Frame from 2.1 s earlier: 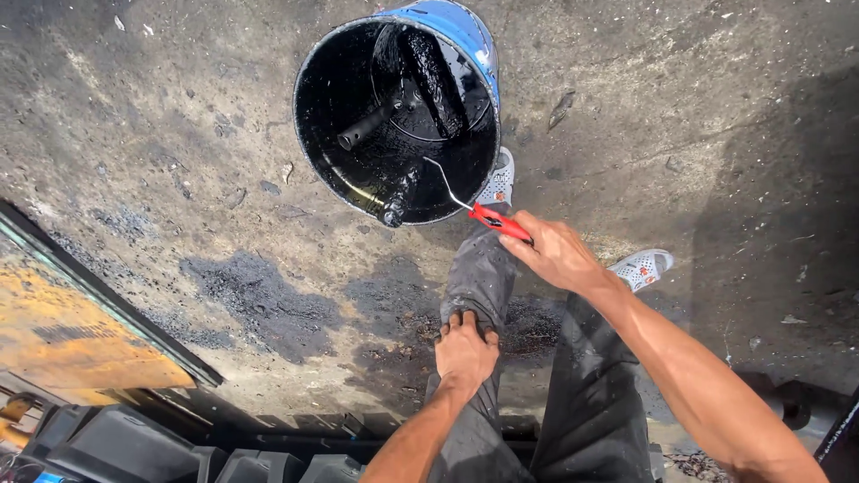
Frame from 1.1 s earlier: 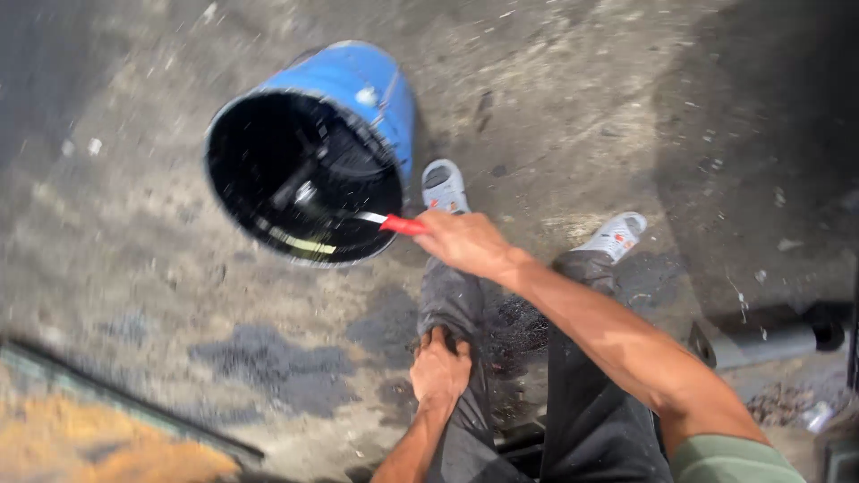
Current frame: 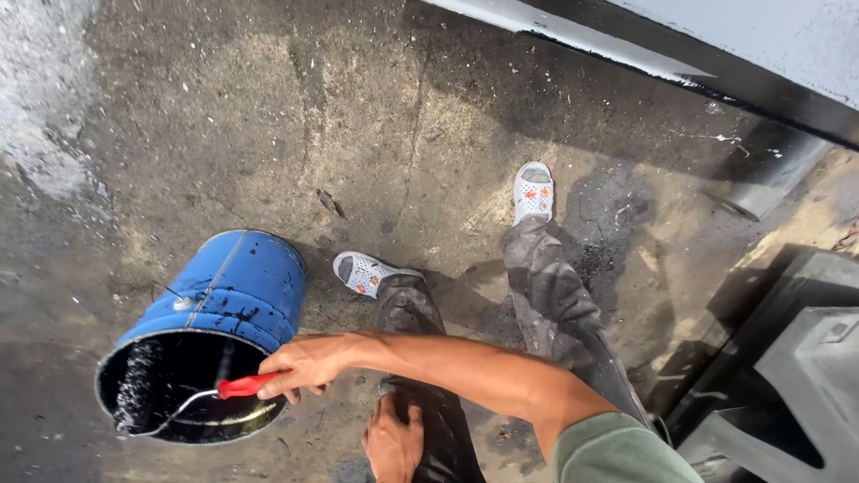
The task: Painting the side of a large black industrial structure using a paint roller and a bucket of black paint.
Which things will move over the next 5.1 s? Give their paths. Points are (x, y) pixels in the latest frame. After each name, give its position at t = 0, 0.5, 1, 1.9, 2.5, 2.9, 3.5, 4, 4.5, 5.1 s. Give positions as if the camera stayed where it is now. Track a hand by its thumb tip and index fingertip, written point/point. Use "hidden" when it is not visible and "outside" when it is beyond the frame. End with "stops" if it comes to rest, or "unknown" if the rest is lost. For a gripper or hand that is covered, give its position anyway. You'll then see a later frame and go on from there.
red-handled paint roller: (217, 392) (253, 367) (301, 313) (760, 158) (577, 117) (355, 70) (663, 139) (269, 41) (445, 87) (213, 60)
left hand: (415, 407)/(391, 396) (439, 299)/(424, 287) (477, 290)/(473, 276) (458, 253)/(459, 226) (452, 265)/(460, 238) (451, 259)/(457, 235) (457, 268)/(463, 247) (464, 251)/(468, 231) (457, 255)/(464, 231) (453, 254)/(460, 234)
right hand: (265, 396)/(275, 396) (282, 357)/(298, 344) (349, 295)/(329, 277) (749, 196)/(773, 194) (589, 151)/(613, 137) (401, 96)/(415, 66) (662, 179)/(678, 169) (327, 73)/(344, 48) (484, 138)/(496, 120) (287, 92)/(299, 68)

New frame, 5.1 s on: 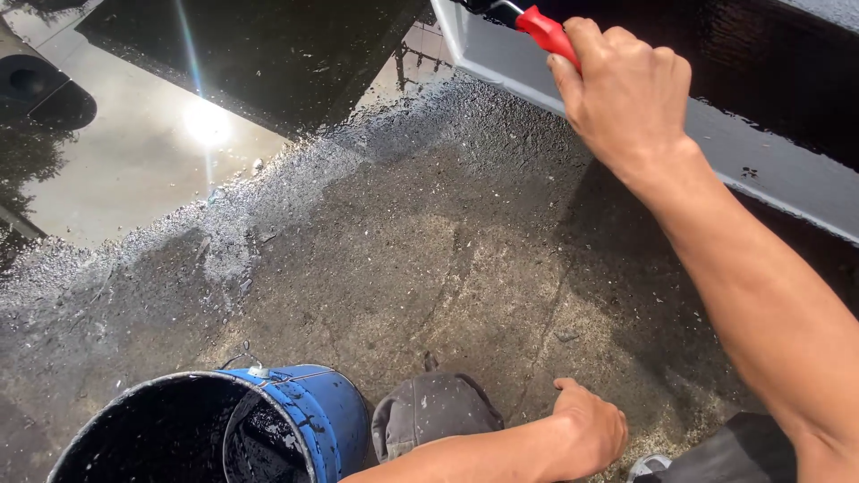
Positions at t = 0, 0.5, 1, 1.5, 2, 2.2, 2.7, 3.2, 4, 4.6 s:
red-handled paint roller: (519, 15) (575, 64) (516, 5) (682, 101) (837, 229) outside (781, 198) outside (588, 116) (551, 108)
left hand: (602, 449)/(610, 427) (603, 460)/(613, 437) (608, 452)/(614, 435) outside/(613, 454) (571, 445)/(579, 425) (566, 434)/(589, 409) (588, 418)/(586, 380) (598, 418)/(594, 380) (593, 409)/(599, 387) (593, 405)/(600, 393)
right hand: (554, 61)/(577, 39) (604, 104)/(627, 76) (546, 45)/(587, 25) (708, 152)/(742, 123) unknown

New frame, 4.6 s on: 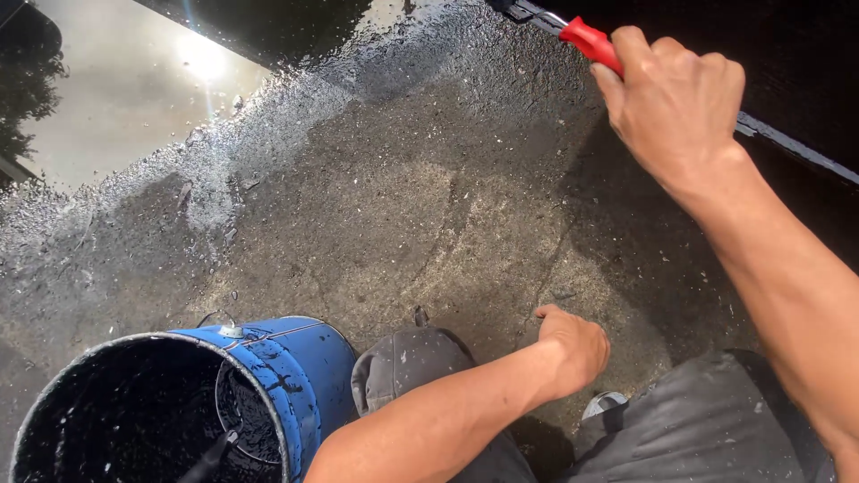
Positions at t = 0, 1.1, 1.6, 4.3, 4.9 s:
red-handled paint roller: (564, 27) outside (755, 171) (654, 43) outside
left hand: (583, 368)/(592, 355) (585, 389)/(606, 359) (586, 375)/(599, 351) unknown
right hand: (588, 72)/(621, 46) outside (780, 222)/(819, 200) (663, 108)/(688, 100) outside

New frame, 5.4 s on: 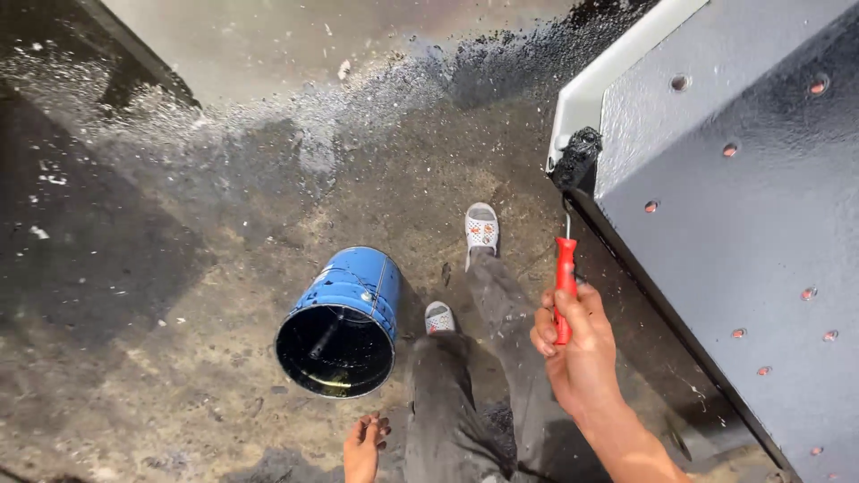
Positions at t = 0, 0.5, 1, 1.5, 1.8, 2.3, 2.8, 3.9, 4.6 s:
red-handled paint roller: (566, 236) (571, 227) (570, 205) (579, 160) (579, 129) (574, 117) (546, 133) (529, 208) (525, 235)
left hand: (377, 421)/(381, 413) (352, 318)/(344, 306) (301, 250)/(303, 220) (300, 250)/(302, 220) (300, 248)/(299, 221) (295, 240)/(299, 216) (286, 233)/(292, 213) (290, 230)/(296, 214) (298, 232)/(300, 216)
right hand: (563, 293)/(563, 291) (574, 279)/(567, 281) (544, 242)/(553, 249) (571, 204)/(585, 202) (573, 171)/(586, 168) (556, 148)/(566, 148) (518, 149)/(530, 155) (525, 244)/(525, 233) (524, 275)/(525, 264)

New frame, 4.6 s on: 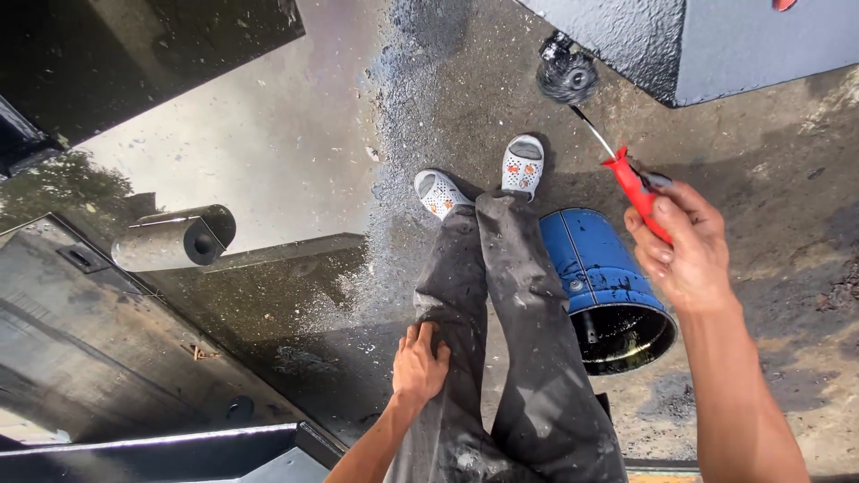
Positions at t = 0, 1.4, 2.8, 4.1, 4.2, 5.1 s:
red-handled paint roller: (613, 156) (539, 179) (546, 194) (561, 149) (564, 153) (554, 125)
left hand: (443, 344)/(433, 328) (422, 356)/(411, 335) (412, 336)/(400, 319) stops
right hand: (664, 203)/(652, 186) (560, 240)/(555, 235) (536, 251)/(559, 248) (525, 208)/(550, 208) (524, 213)/(549, 214) (523, 174)/(549, 168)

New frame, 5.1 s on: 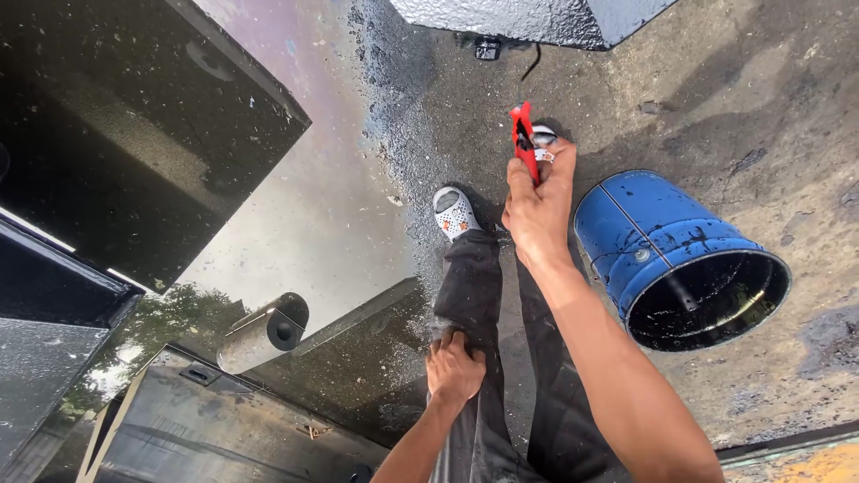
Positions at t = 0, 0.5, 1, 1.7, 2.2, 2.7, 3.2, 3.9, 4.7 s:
red-handled paint roller: (521, 105) (473, 102) (443, 118) (358, 55) (379, 80) (365, 95) (324, 24) (341, 122) (386, 77)
left hand: (475, 352)/(462, 343) (474, 354)/(459, 342) (474, 355)/(460, 344) (464, 356)/(452, 344) (460, 352)/(450, 343) (456, 354)/(446, 342) (460, 360)/(448, 347) (462, 358)/(451, 346) (466, 354)/(452, 341)
right hand: (511, 163)/(535, 146) (496, 152)/(500, 148) (481, 167)/(477, 168) (409, 93)/(391, 111) (414, 108)/(406, 125) (400, 143)/(402, 147) (379, 81)/(366, 89) (382, 162)/(367, 164) (406, 120)/(403, 126)

